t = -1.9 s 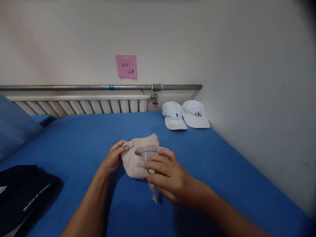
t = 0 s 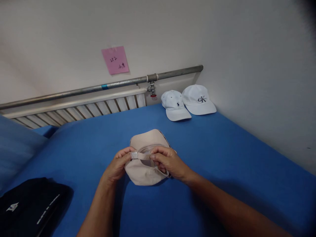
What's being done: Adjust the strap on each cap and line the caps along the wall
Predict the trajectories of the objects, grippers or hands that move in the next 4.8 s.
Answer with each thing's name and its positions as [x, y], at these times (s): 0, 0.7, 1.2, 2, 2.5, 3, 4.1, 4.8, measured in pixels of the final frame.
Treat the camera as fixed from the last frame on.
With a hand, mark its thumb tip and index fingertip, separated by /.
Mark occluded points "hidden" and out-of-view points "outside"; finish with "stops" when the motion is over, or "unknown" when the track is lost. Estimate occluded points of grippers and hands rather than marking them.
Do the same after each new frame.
left hand: [136, 153]/[136, 156] [140, 154]/[138, 158] [139, 156]/[139, 158] [141, 156]/[140, 160] [142, 156]/[142, 154] [142, 164]/[139, 156] [145, 163]/[143, 156] [147, 165]/[146, 158]
right hand: [151, 156]/[152, 159] [153, 156]/[148, 152] [149, 158]/[150, 158] [149, 159]/[149, 159] [149, 157]/[151, 158] [149, 159]/[151, 159] [152, 161]/[151, 156] [151, 162]/[153, 157]

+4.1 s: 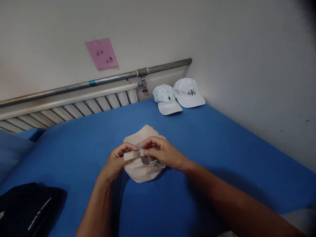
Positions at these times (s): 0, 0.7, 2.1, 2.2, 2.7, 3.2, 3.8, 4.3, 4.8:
left hand: [138, 157]/[136, 151] [139, 159]/[138, 152] [139, 165]/[140, 167] [140, 165]/[141, 166] [139, 166]/[142, 166] [133, 164]/[134, 164] [137, 158]/[135, 164] [137, 157]/[136, 163] [140, 168]/[144, 164]
right hand: [144, 154]/[143, 150] [143, 155]/[145, 150] [139, 161]/[143, 163] [139, 160]/[143, 163] [137, 159]/[144, 163] [142, 154]/[141, 151] [138, 162]/[134, 157] [140, 161]/[137, 161] [143, 157]/[145, 161]

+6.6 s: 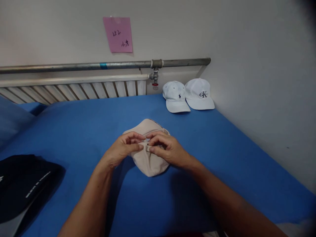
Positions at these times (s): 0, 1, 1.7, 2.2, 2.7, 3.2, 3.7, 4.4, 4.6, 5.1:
beige baseball cap: [148, 147] [150, 146] [150, 147] [151, 150] [151, 149] [151, 149] [154, 150] stops
left hand: [145, 146]/[144, 139] [146, 146]/[145, 139] [142, 146]/[144, 142] [147, 152]/[143, 151] [146, 149]/[144, 150] [140, 147]/[139, 150] [148, 158]/[150, 152] [149, 156]/[150, 149] [148, 154]/[149, 144] [149, 152]/[150, 146]
right hand: [150, 149]/[150, 148] [152, 146]/[151, 147] [150, 148]/[149, 147] [149, 151]/[148, 149] [149, 149]/[148, 147] [150, 146]/[150, 147] [155, 151]/[152, 144] [159, 150]/[154, 148] [159, 150]/[154, 147] [158, 153]/[152, 151]

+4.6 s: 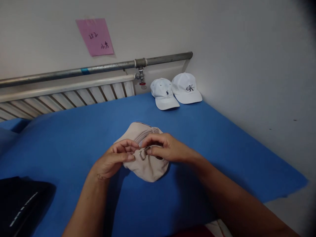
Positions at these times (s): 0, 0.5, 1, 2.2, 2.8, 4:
beige baseball cap: [143, 151] [144, 152] [141, 153] [140, 159] [141, 162] [131, 154]
left hand: [136, 158]/[138, 147] [137, 156]/[139, 149] [134, 150]/[137, 150] [133, 167]/[131, 170] [136, 168]/[132, 173] [102, 154]/[111, 157]
right hand: [148, 152]/[142, 150] [146, 155]/[140, 154] [148, 151]/[144, 149] [149, 149]/[149, 147] [148, 154]/[148, 151] [157, 133]/[150, 126]

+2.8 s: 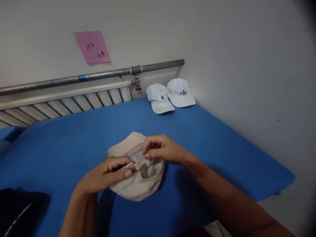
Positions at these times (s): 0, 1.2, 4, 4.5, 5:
beige baseball cap: [137, 166] [127, 159] [110, 180] [119, 166] [123, 154]
left hand: [132, 172]/[129, 178] [98, 159]/[107, 162] unknown
right hand: [143, 157]/[143, 154] [153, 137]/[146, 130] [139, 152]/[134, 158] [141, 147]/[141, 149] [144, 145]/[141, 143]

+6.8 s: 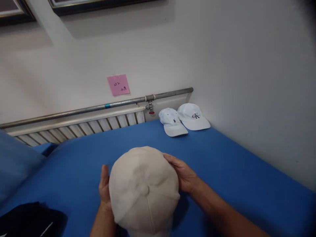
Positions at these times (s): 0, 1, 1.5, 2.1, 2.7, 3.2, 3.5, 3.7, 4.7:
beige baseball cap: [144, 192] [154, 193] [149, 187] [129, 171] [145, 138] [150, 125] [151, 126] stops
left hand: [106, 168]/[126, 164] [130, 167]/[135, 160] [125, 166]/[128, 162] [106, 167]/[105, 158] [123, 161]/[129, 158] [129, 160]/[133, 158] stops
right hand: [162, 156]/[157, 156] [171, 158]/[160, 160] [164, 151]/[156, 157] [150, 179]/[148, 176] [156, 145]/[158, 144] [158, 129]/[156, 129] unknown

